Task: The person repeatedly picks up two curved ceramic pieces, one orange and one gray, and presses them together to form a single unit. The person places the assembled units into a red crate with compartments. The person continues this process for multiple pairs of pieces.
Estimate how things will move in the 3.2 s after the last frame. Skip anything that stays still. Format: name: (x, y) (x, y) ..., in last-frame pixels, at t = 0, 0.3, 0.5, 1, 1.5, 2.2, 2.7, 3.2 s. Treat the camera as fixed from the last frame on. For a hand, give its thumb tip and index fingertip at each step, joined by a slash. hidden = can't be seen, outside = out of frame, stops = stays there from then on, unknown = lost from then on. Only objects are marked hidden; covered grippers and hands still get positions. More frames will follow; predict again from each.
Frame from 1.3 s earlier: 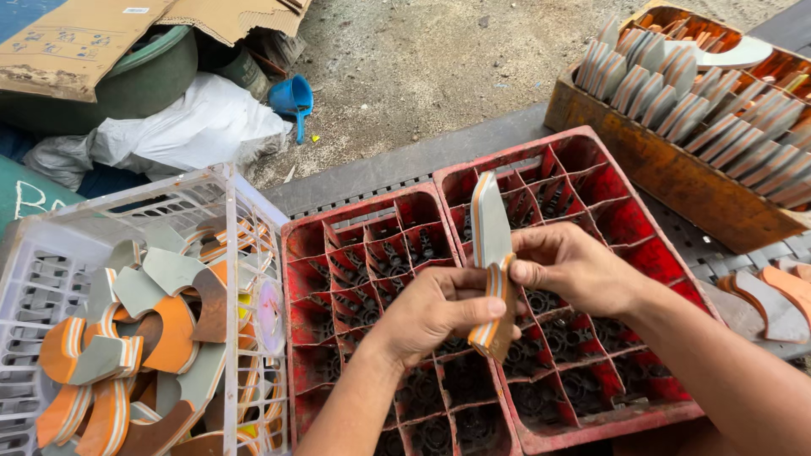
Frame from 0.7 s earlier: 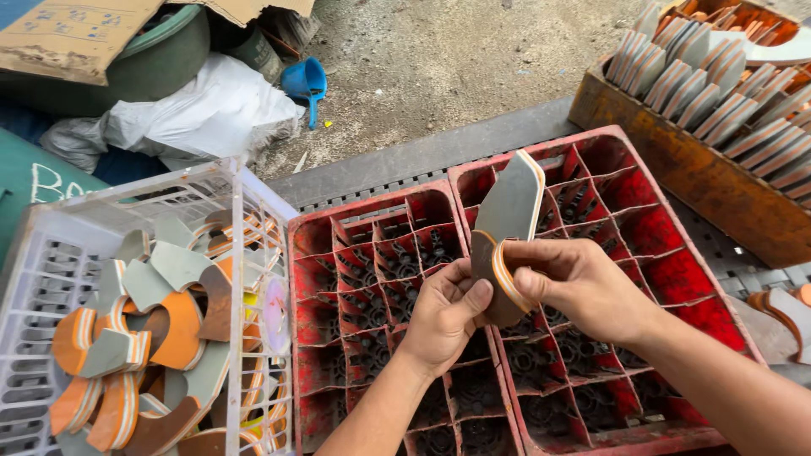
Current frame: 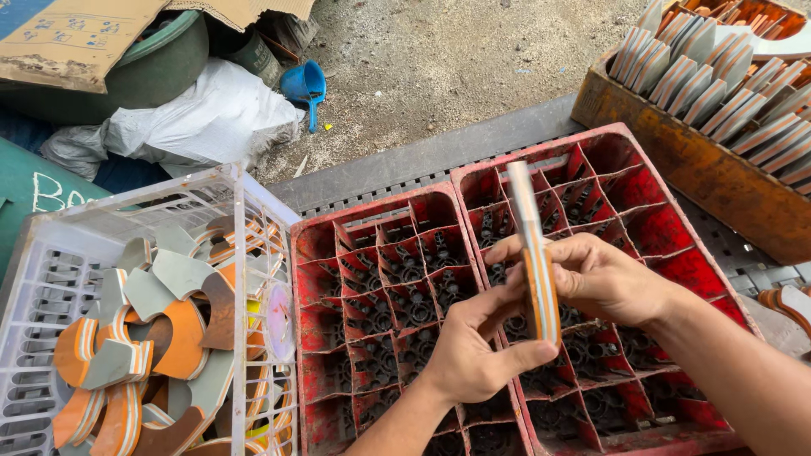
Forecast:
gray and orange-brown curved piece assembly: (535, 256) (528, 252) (523, 256) (508, 251) (512, 252) (557, 253) (169, 274) (184, 300)
left hand: (552, 351)/(550, 291) (539, 340)/(523, 278) (550, 339)/(531, 292) (523, 303)/(500, 264) (527, 300)/(514, 298) (490, 292)/(486, 259) (484, 289)/(489, 297) (437, 431)/(424, 399)
right hand: (549, 271)/(509, 270) (533, 287)/(508, 276) (528, 295)/(506, 286) (516, 279)/(508, 262) (532, 259)/(518, 251) (547, 248)/(551, 241) (385, 235)/(366, 190) (628, 441)/(601, 412)

